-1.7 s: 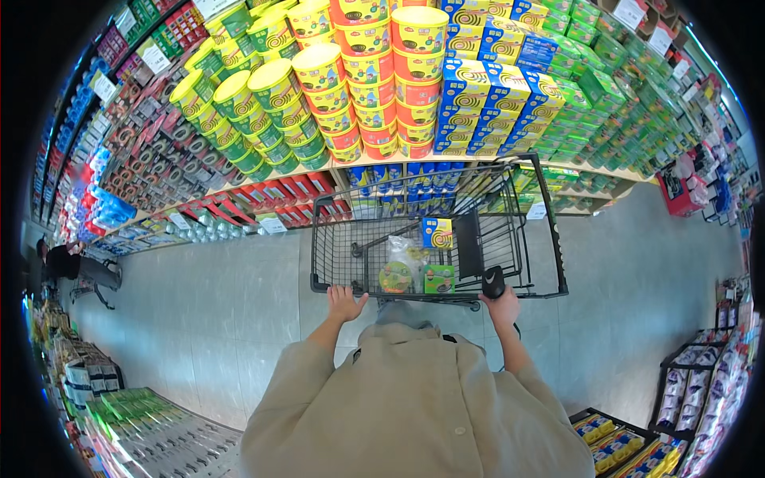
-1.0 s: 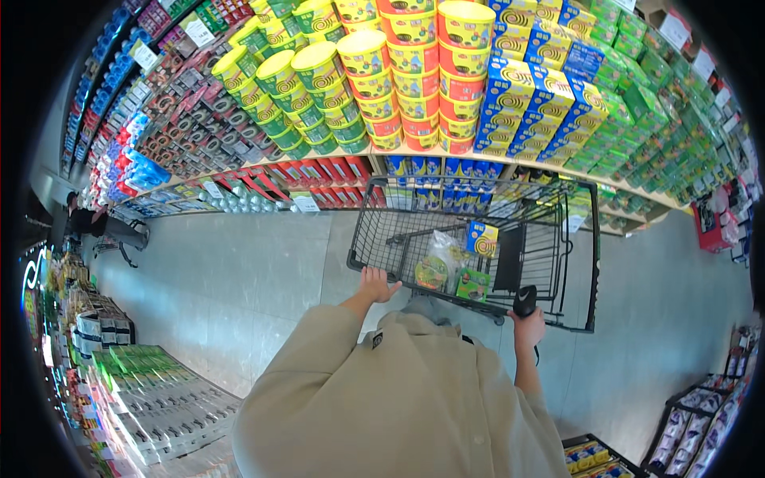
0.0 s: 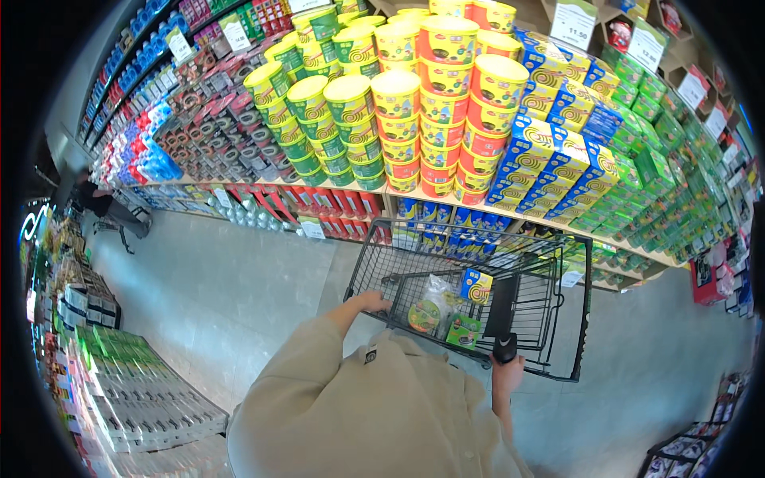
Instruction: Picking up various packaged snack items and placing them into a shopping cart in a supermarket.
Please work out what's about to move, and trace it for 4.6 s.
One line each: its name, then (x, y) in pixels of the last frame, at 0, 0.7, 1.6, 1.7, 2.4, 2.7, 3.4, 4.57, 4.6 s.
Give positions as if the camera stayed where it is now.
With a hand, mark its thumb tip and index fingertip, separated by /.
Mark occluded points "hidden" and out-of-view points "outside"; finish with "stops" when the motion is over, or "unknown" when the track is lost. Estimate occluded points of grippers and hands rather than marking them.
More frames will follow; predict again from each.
black handheld barcode scanner: (504, 348) (456, 300) (443, 284) (444, 285) (455, 286) (456, 288) (456, 290) (449, 291) (449, 291)
red and yellow tub with yellow lid: (448, 39) (448, 39) (448, 39) (448, 39) (450, 40) (451, 41) (429, 42) (394, 66) (395, 67)
left hand: (392, 305)/(380, 301) (383, 312)/(373, 309) (434, 104)/(427, 110) (438, 68)/(426, 78) (434, 25)/(420, 43) (433, 26)/(436, 36) (417, 26)/(411, 40) (386, 57)/(390, 64) (385, 58)/(390, 65)
right hand: (493, 356)/(512, 356) (443, 313)/(455, 310) (435, 297)/(451, 294) (435, 300)/(449, 294) (443, 298)/(458, 295) (443, 300)/(455, 299) (444, 303)/(454, 302) (435, 306)/(449, 300) (435, 306)/(449, 300)

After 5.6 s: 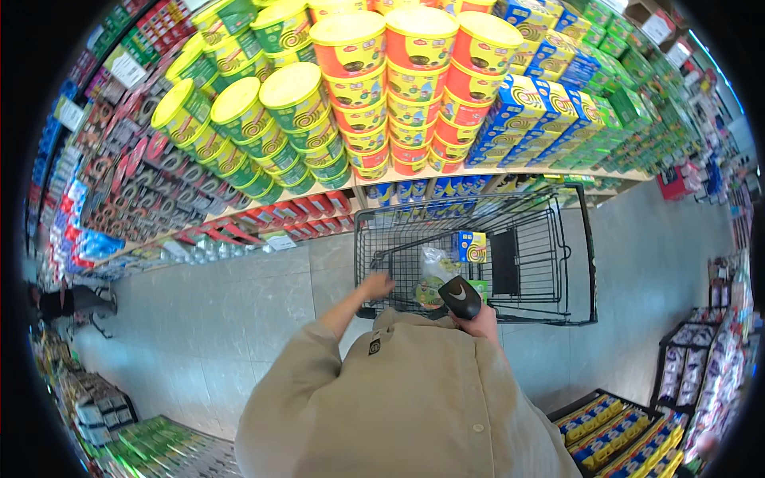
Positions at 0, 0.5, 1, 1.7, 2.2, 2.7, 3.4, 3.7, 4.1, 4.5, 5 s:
black wire shopping cart: (475, 258) (473, 263) (476, 265) (494, 281) (504, 283) (525, 276) (537, 257) (541, 254) (545, 252) (552, 250) (563, 247)
black handheld barcode scanner: (460, 298) (470, 294) (523, 299) (537, 319) (545, 324) (556, 319) (561, 302) (563, 301) (569, 293) (578, 285) (595, 276)
left hand: (395, 283)/(387, 284) (395, 317)/(385, 316) (408, 324)/(392, 314) (423, 340)/(394, 323) (430, 340)/(402, 322) (448, 325)/(423, 308) (453, 310)/(436, 295) (456, 310)/(442, 298) (459, 293)/(450, 285) (466, 287)/(453, 279) (517, 296)/(489, 289)
right hand: (451, 313)/(463, 302) (466, 312)/(476, 303) (519, 313)/(529, 310) (528, 332)/(544, 325) (533, 338)/(551, 332) (545, 333)/(561, 327) (552, 317)/(565, 311) (556, 315)/(568, 311) (562, 308)/(574, 303) (573, 301)/(583, 296) (590, 290)/(599, 281)

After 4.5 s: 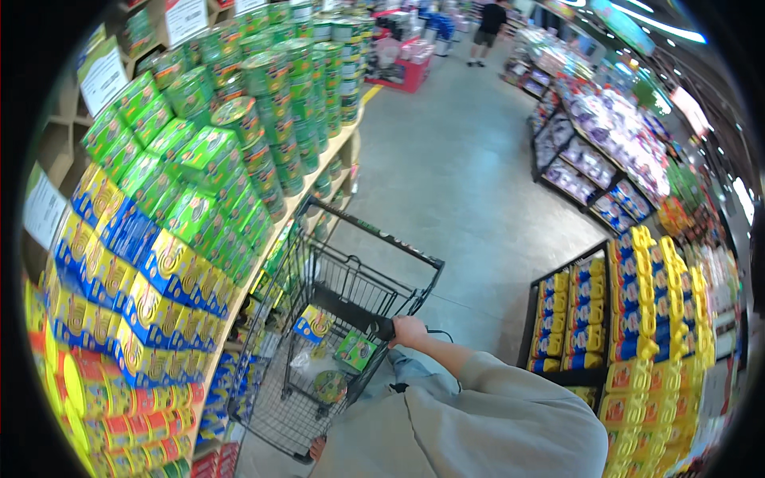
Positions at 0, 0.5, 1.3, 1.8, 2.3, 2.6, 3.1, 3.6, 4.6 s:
black wire shopping cart: (325, 335) (330, 321) (333, 307) (341, 306) (339, 309) (342, 311) (345, 315) (345, 318) (348, 322)
black handheld barcode scanner: (380, 327) (388, 294) (407, 275) (407, 275) (407, 284) (409, 283) (411, 281) (411, 282) (416, 278)
round green tub: (329, 386) (329, 386) (329, 386) (329, 386) (329, 386) (329, 386) (329, 386) (329, 386) (351, 359)
left hand: (319, 418)/(307, 421) (345, 402)/(326, 414) (360, 383)/(339, 397) (347, 369)/(350, 384) (409, 373)/(404, 350) (407, 350)/(405, 347) (406, 350)/(405, 336) (376, 340)/(373, 331) (342, 359)/(330, 366)
right hand: (390, 347)/(397, 326) (399, 311)/(398, 291) (412, 293)/(412, 274) (414, 293)/(421, 275) (416, 299)/(417, 279) (419, 297)/(417, 278) stops

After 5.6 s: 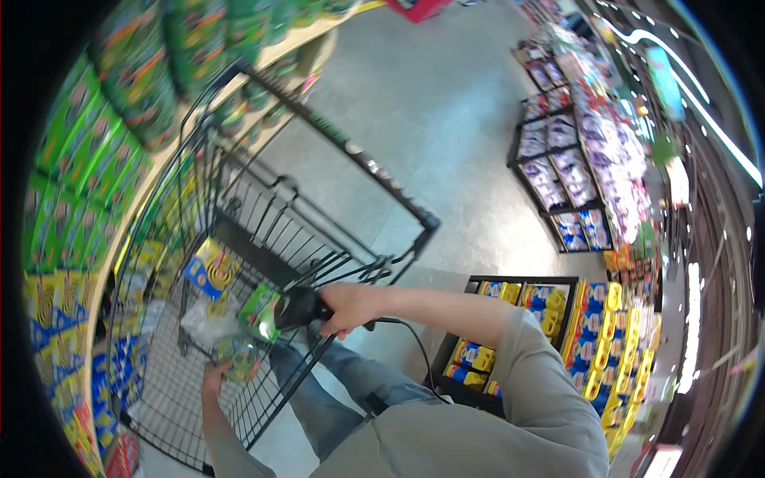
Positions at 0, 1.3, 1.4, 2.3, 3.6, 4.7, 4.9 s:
black wire shopping cart: (245, 269) (252, 270) (259, 270) (299, 208) (293, 169) (288, 157) (288, 157)
black handheld barcode scanner: (299, 308) (361, 295) (376, 292) (406, 221) (414, 163) (368, 81) (353, 63)
round green tub: (237, 358) (227, 398) (233, 387) (293, 331) (274, 239) (305, 129) (292, 119)
left hand: (228, 364)/(223, 361) (215, 424)/(218, 393) (217, 414)/(220, 385) (275, 367)/(278, 330) (233, 271)/(250, 240) (241, 154)/(231, 170) (288, 158)/(254, 177)
right hand: (325, 333)/(327, 324) (357, 326)/(376, 295) (371, 322)/(390, 292) (401, 251)/(419, 227) (411, 183)/(429, 162) (352, 89)/(338, 107) (339, 81)/(327, 91)

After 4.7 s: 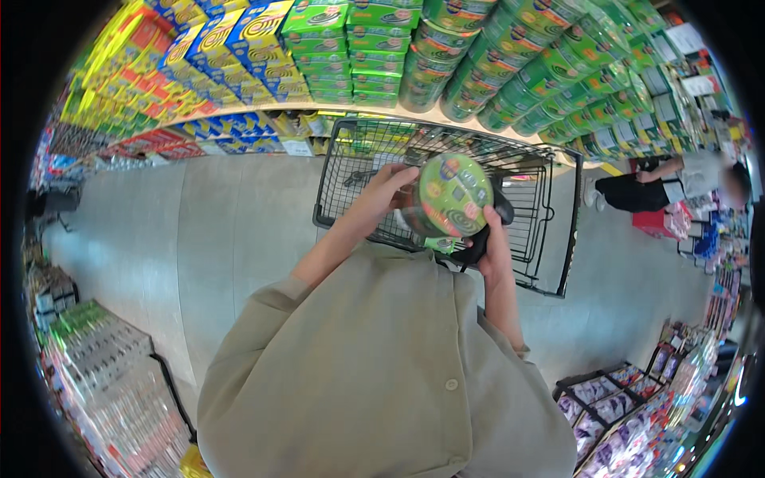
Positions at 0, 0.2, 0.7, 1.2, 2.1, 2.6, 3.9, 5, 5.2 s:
black handheld barcode scanner: (500, 210) (503, 194) (487, 192) (458, 235) (495, 191) (505, 196) (461, 216) stops
round green tub: (449, 196) (450, 186) (406, 195) (382, 206) (439, 197) (451, 188) (396, 200) outside outside
left hand: (413, 174)/(408, 170) (422, 197)/(412, 185) (382, 205)/(400, 202) (366, 223)/(376, 216) (431, 216)/(410, 207) (401, 203)/(424, 210) (375, 211)/(389, 213) outside outside
right hand: (485, 205)/(477, 205) (484, 195)/(480, 193) (471, 213)/(469, 205) (456, 254)/(457, 237) (482, 202)/(480, 195) (498, 188)/(482, 190) (444, 234)/(450, 227) stops

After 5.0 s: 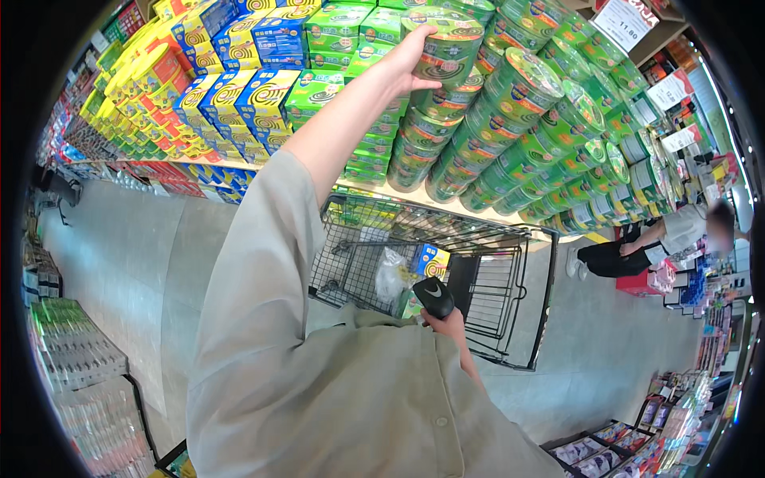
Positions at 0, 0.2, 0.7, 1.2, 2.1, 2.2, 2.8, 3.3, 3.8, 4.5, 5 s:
round green tub: (443, 45) (451, 45) (463, 54) (462, 52) (465, 54) (463, 53) stops
left hand: (439, 30)/(440, 45) (453, 30)/(450, 43) (469, 44)/(454, 57) (482, 66)/(426, 25) (479, 68)/(444, 22) (480, 69)/(440, 23) (487, 64)/(449, 25) (485, 59)/(453, 18) (478, 68)/(445, 25) (463, 104)/(410, 75) (459, 104)/(411, 76)

